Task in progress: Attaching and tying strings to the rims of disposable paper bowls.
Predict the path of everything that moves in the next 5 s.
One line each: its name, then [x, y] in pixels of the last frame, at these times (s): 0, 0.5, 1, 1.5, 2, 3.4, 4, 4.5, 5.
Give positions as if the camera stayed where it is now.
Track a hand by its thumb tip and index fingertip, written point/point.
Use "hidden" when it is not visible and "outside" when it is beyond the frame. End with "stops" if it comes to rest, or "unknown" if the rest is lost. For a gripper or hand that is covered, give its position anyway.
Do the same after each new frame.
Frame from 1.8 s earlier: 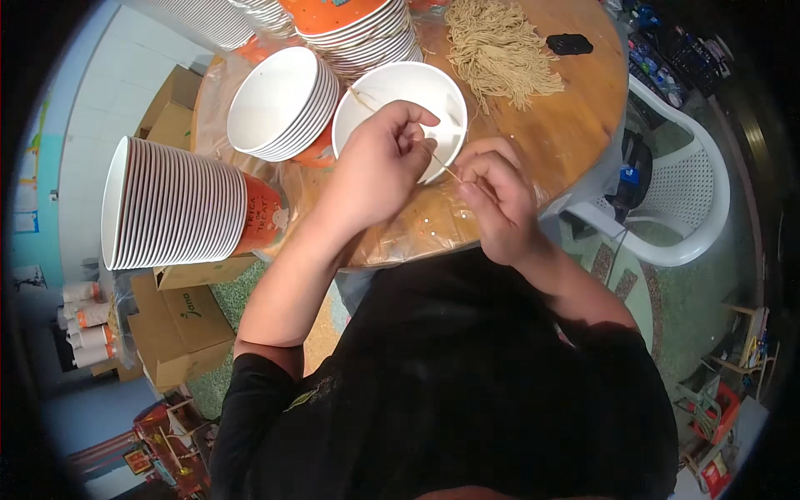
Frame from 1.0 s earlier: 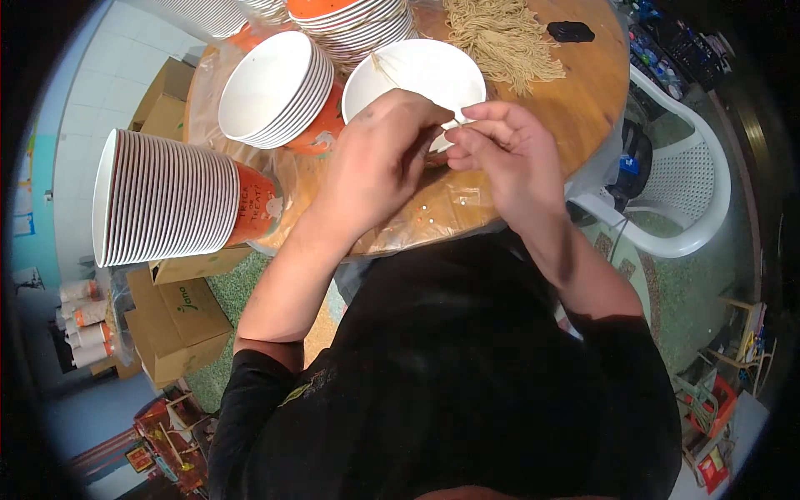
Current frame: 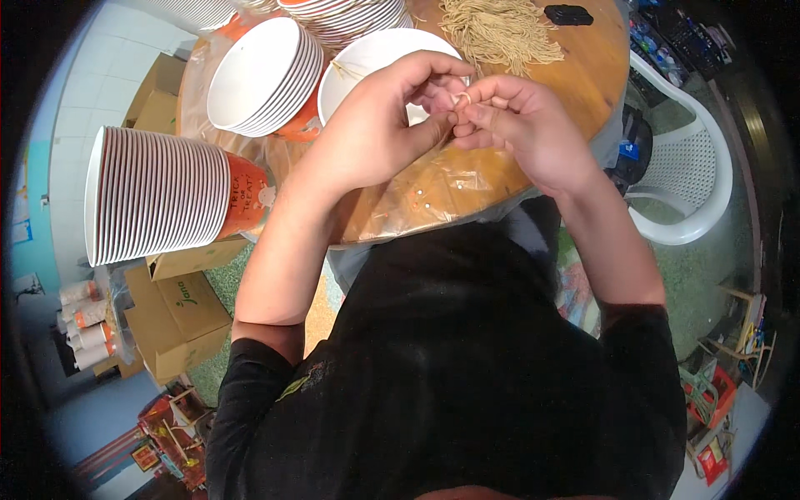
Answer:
orange paper bowl with white inside: [390, 72] [394, 74] [391, 75] [388, 79] [389, 89] [454, 54] outside outside outside
tan twine string: [458, 102] [453, 109] [452, 110] [452, 111] [457, 113] [372, 61] hidden hidden hidden
left hand: [451, 115]/[466, 73] [457, 121]/[467, 91] [449, 118]/[460, 85] [445, 121]/[457, 93] [455, 104]/[465, 109] [442, 136]/[375, 128] outside [327, 92]/[296, 64] [287, 91]/[283, 94]
right hand: [467, 105]/[456, 107] [472, 118]/[461, 115] [465, 117]/[459, 117] [467, 116]/[472, 112] [461, 121]/[467, 115] [509, 148]/[543, 37] unknown

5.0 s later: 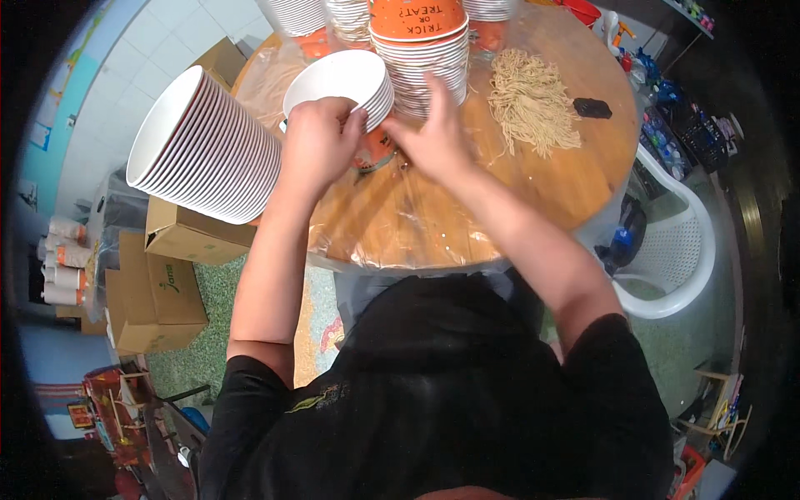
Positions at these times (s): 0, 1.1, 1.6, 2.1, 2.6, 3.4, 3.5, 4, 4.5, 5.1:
orange paper bowl with white inside: [334, 87] [299, 54] [416, 176] [417, 172] [417, 172] [417, 172] [417, 172] [411, 171] [416, 165] [427, 161]
tan twine string: hidden hidden [497, 154] [457, 217] [460, 261] [443, 267] [451, 260] [451, 226] [455, 210] [466, 201]
left hand: [363, 115]/[357, 116] [282, 59]/[276, 59] [396, 223]/[405, 214] [424, 270]/[415, 256] [445, 272]/[453, 251] [430, 281]/[433, 266] [411, 269]/[406, 246] [420, 211]/[415, 198] [430, 208]/[430, 190] [444, 194]/[446, 187]
right hand: [389, 124]/[430, 70] [361, 155]/[376, 112] [515, 148]/[511, 138] [506, 193]/[510, 187] [473, 258]/[474, 248] [450, 269]/[451, 263] [454, 262]/[457, 260] [457, 232]/[456, 225] [451, 216]/[458, 212] [461, 207]/[469, 209]

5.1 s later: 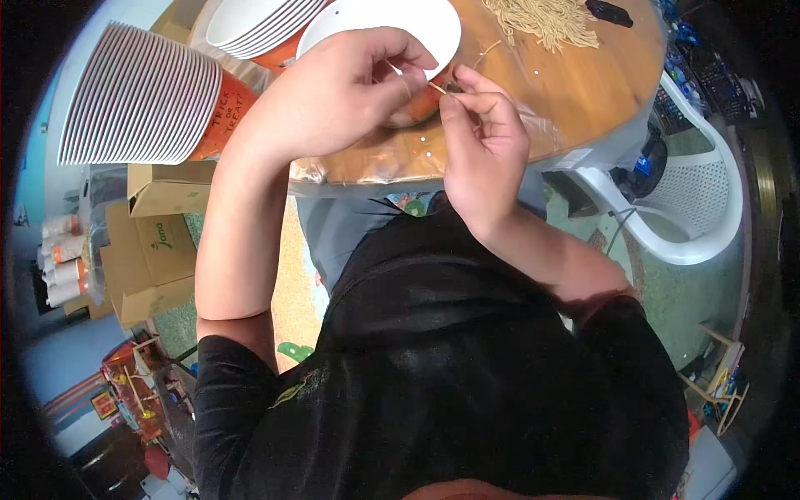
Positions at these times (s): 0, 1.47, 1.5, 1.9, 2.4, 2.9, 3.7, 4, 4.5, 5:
orange paper bowl with white inside: [388, 44] [384, 41] [384, 41] [384, 41] [396, 44] [390, 41] [381, 36] [387, 33] [374, 31] [380, 21]
tan twine string: [448, 92] [442, 104] [442, 104] [438, 108] [452, 94] [441, 92] [443, 84] [422, 85] [427, 93] [429, 85]
left hand: [413, 82]/[418, 75] [416, 109]/[419, 84] [416, 105]/[418, 80] [410, 119]/[407, 99] [407, 55]/[422, 28] [416, 67]/[424, 63] [410, 82]/[408, 86] [391, 66]/[394, 56] [419, 89]/[405, 97] [423, 89]/[418, 75]
right hand: [441, 100]/[452, 102] [439, 116]/[444, 119] [437, 117]/[443, 122] [433, 116]/[439, 117] [441, 103]/[444, 104] [433, 96]/[434, 100] [426, 99]/[427, 102] [428, 110]/[424, 112] [428, 103]/[426, 103] [423, 108]/[422, 104]

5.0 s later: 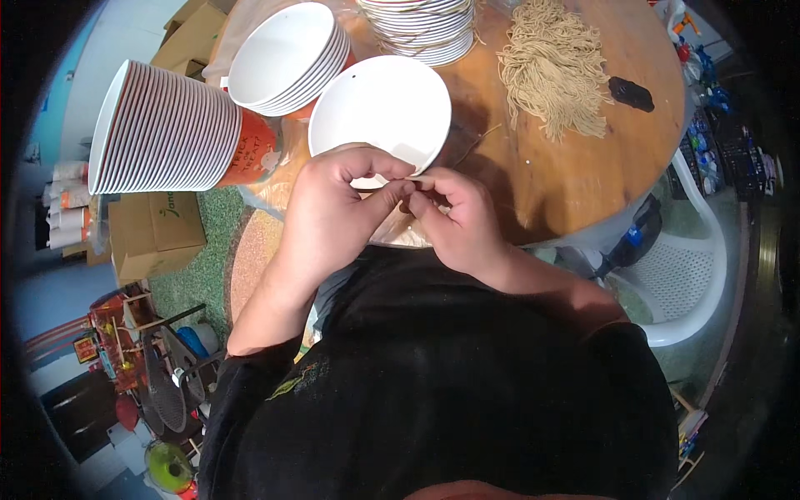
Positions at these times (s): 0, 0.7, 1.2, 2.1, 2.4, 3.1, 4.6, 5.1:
tan twine string: [415, 180] [434, 176] [417, 148] [424, 144] [427, 145] [435, 150] [429, 165] [434, 146]
left hand: [407, 190]/[405, 175] [400, 171]/[397, 169] [414, 173]/[410, 156] [418, 153]/[415, 152] [420, 156]/[414, 154] [423, 178]/[424, 163] [433, 146]/[429, 143] [430, 137]/[433, 133]
right hand: [408, 197]/[408, 192] [462, 170]/[459, 172] [438, 149]/[439, 140] [433, 171]/[435, 152] [428, 166]/[434, 155] [441, 160]/[427, 163] [444, 184]/[445, 175] [434, 165]/[436, 162]

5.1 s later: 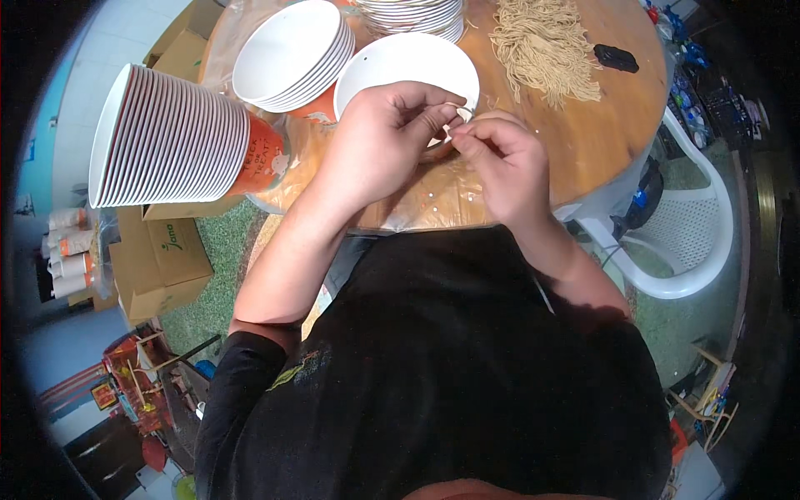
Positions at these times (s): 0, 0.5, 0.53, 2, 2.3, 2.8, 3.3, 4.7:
tan twine string: [455, 120] [454, 125] [454, 125] [465, 125] [460, 125] [465, 123] [461, 122] [480, 150]
left hand: [452, 110]/[451, 108] [445, 120]/[459, 115] [444, 120]/[459, 113] [441, 122]/[447, 118] [445, 110]/[453, 109] [458, 119]/[466, 120] [457, 117]/[464, 122] [439, 117]/[438, 112]
right hand: [458, 137]/[459, 135] [451, 131]/[453, 133] [451, 131]/[454, 134] [468, 128]/[472, 126] [468, 136]/[476, 133] [472, 125]/[481, 122] [473, 130]/[483, 126] [502, 177]/[505, 176]

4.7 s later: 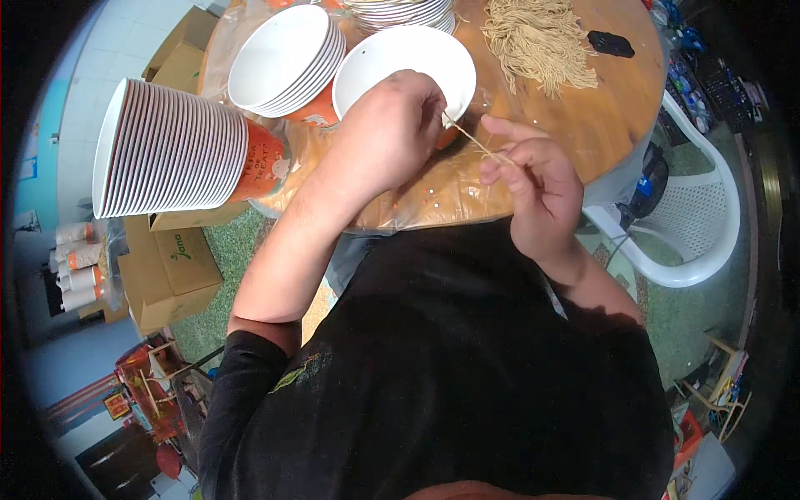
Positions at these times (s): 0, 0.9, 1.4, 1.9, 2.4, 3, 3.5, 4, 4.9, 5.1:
orange paper bowl with white inside: [405, 77] [412, 85] [392, 107] [402, 106] [399, 100] [399, 100] [399, 100] [415, 77] [417, 73] [417, 70]
tan twine string: [476, 142] [491, 158] [462, 121] [443, 69] [440, 111] [418, 112] [414, 122] [453, 49] [482, 80] [483, 84]
left hand: [433, 112]/[432, 107] [416, 146]/[416, 140] [350, 180]/[345, 170] [373, 179]/[385, 150] [483, 190]/[471, 147] [456, 188]/[452, 171] [455, 181]/[447, 157] [443, 138]/[449, 112] [450, 112]/[449, 111] [449, 116]/[442, 118]
right hand: [499, 168]/[502, 167] [536, 178]/[529, 142] [572, 104]/[565, 109] [613, 60]/[579, 43] [538, 121]/[491, 106] [485, 184]/[484, 150] [490, 140]/[493, 138] [483, 130]/[486, 126] [466, 131]/[472, 130] [462, 131]/[470, 127]

